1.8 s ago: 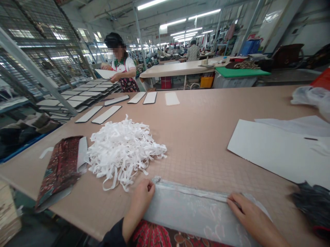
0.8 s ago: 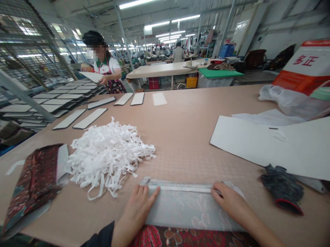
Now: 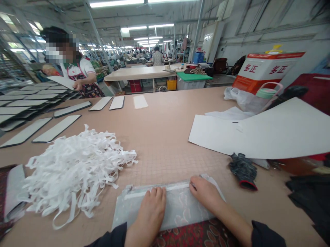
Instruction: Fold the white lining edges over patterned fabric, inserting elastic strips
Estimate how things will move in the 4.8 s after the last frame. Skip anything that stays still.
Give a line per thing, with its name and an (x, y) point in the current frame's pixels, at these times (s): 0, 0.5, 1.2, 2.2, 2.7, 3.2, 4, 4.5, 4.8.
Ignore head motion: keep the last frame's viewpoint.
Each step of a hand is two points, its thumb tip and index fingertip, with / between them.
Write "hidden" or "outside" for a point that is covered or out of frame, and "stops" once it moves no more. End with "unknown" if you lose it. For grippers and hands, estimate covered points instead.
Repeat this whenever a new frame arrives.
red patterned fabric panel with white lining: (174, 209) (180, 206) (182, 205) (178, 211) (173, 211) (177, 204) (202, 203) stops
left hand: (156, 201)/(164, 191) (161, 198)/(170, 191) (161, 200)/(169, 192) (166, 199)/(174, 190) (123, 214)/(135, 201) (150, 192)/(156, 188) (206, 178)/(205, 180) (202, 180)/(207, 178) (201, 182)/(206, 177)
right hand: (192, 184)/(192, 188) (206, 181)/(206, 183) (211, 181)/(210, 183) (187, 195)/(180, 192) (214, 193)/(205, 188) (215, 183)/(212, 185) (214, 179)/(208, 170) (211, 176)/(209, 177) (207, 172)/(207, 174)

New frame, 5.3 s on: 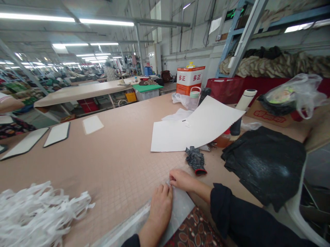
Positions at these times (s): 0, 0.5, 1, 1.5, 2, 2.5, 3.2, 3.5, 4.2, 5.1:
red patterned fabric panel with white lining: (173, 217) (173, 216) (167, 221) (150, 237) outside outside outside outside outside outside
white elastic strip: (141, 214) (140, 214) (135, 221) outside hidden hidden hidden hidden hidden hidden
left hand: (168, 195)/(172, 186) (168, 196)/(172, 186) (164, 195)/(166, 196) (139, 225)/(145, 220) (125, 231)/(130, 232) (125, 232)/(129, 234) outside outside outside outside
right hand: (173, 182)/(171, 181) (171, 179)/(169, 178) (173, 188)/(167, 189) (175, 199)/(166, 198) (148, 216)/(147, 216) (141, 218)/(141, 220) (166, 202)/(164, 209) outside outside outside

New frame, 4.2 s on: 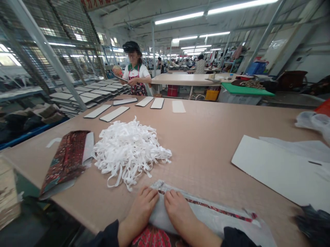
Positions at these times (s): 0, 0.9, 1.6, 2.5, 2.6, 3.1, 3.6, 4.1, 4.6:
red patterned fabric panel with white lining: (204, 221) (190, 225) (184, 222) (185, 221) (186, 221) (205, 217) (201, 222) outside hidden
left hand: (157, 200)/(161, 197) (154, 195)/(158, 186) (153, 190)/(153, 181) (155, 193)/(159, 190) (154, 194)/(159, 190) (155, 191)/(161, 190) (173, 196)/(179, 189) (178, 237)/(187, 224) unknown
right hand: (166, 204)/(163, 201) (179, 197)/(176, 196) (162, 186)/(156, 187) (160, 183)/(158, 183) (160, 183)/(158, 184) (173, 198)/(171, 197) (231, 220)/(225, 217) outside (215, 207)/(210, 206)

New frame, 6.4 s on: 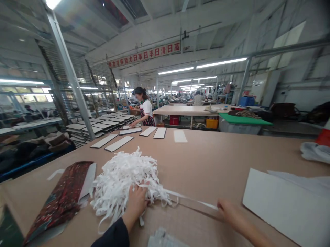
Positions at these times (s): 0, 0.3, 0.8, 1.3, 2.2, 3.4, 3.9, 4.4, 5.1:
white elastic strip: (189, 199) (228, 202) (231, 228) (221, 228) outside outside outside outside outside
left hand: (147, 202)/(150, 186) (147, 201)/(149, 186) outside outside (164, 240)/outside (159, 240)/(162, 242) outside outside outside
right hand: (219, 207)/(216, 213) (271, 225)/(269, 229) (235, 241)/(232, 238) (221, 236)/(218, 236) outside outside outside outside outside

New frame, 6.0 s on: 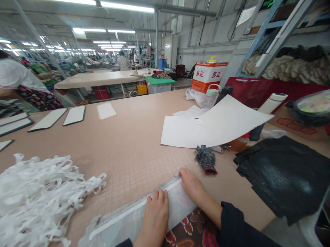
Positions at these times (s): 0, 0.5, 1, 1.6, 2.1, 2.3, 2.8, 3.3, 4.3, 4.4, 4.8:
red patterned fabric panel with white lining: (170, 211) (170, 211) (170, 211) (155, 212) (167, 207) (169, 207) (173, 207) (174, 206) (176, 206) (173, 205) (169, 207)
white elastic strip: (143, 202) (141, 207) (148, 206) (154, 196) (143, 205) (144, 203) (147, 203) (147, 202) (147, 204) (146, 202) (143, 203)
left hand: (161, 203)/(166, 192) (109, 246)/(123, 224) outside/(109, 237) (142, 208)/(149, 199) (175, 183)/(176, 180) (176, 183)/(177, 183) (174, 186)/(179, 180) (175, 187)/(179, 179) (176, 187)/(180, 180) (175, 186)/(178, 181) (171, 188)/(174, 187)
right hand: (184, 179)/(179, 179) (188, 191)/(178, 186) (191, 194)/(179, 190) (187, 183)/(187, 185) (184, 180)/(178, 172) (184, 179)/(179, 173) (180, 174)/(181, 177) (181, 174)/(179, 175) (180, 173)/(178, 173) (181, 172)/(179, 173) (181, 183)/(174, 182)

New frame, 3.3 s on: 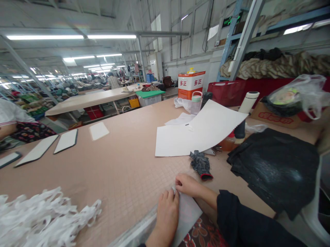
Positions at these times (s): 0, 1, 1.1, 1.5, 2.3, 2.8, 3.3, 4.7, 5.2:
red patterned fabric panel with white lining: (180, 224) (181, 225) (178, 225) (174, 229) outside outside outside outside outside
white elastic strip: (147, 224) (146, 227) (145, 224) (142, 227) outside hidden hidden hidden hidden
left hand: (174, 202)/(177, 191) (175, 201)/(178, 193) (173, 201)/(176, 194) (170, 203)/(173, 201) (133, 238)/(138, 234) (127, 244)/(132, 243) outside outside outside
right hand: (179, 186)/(177, 187) (178, 185)/(176, 185) (178, 184)/(176, 185) (179, 196)/(172, 196) (171, 205)/(170, 208) (150, 218)/(149, 223) (149, 236)/(146, 237) outside outside

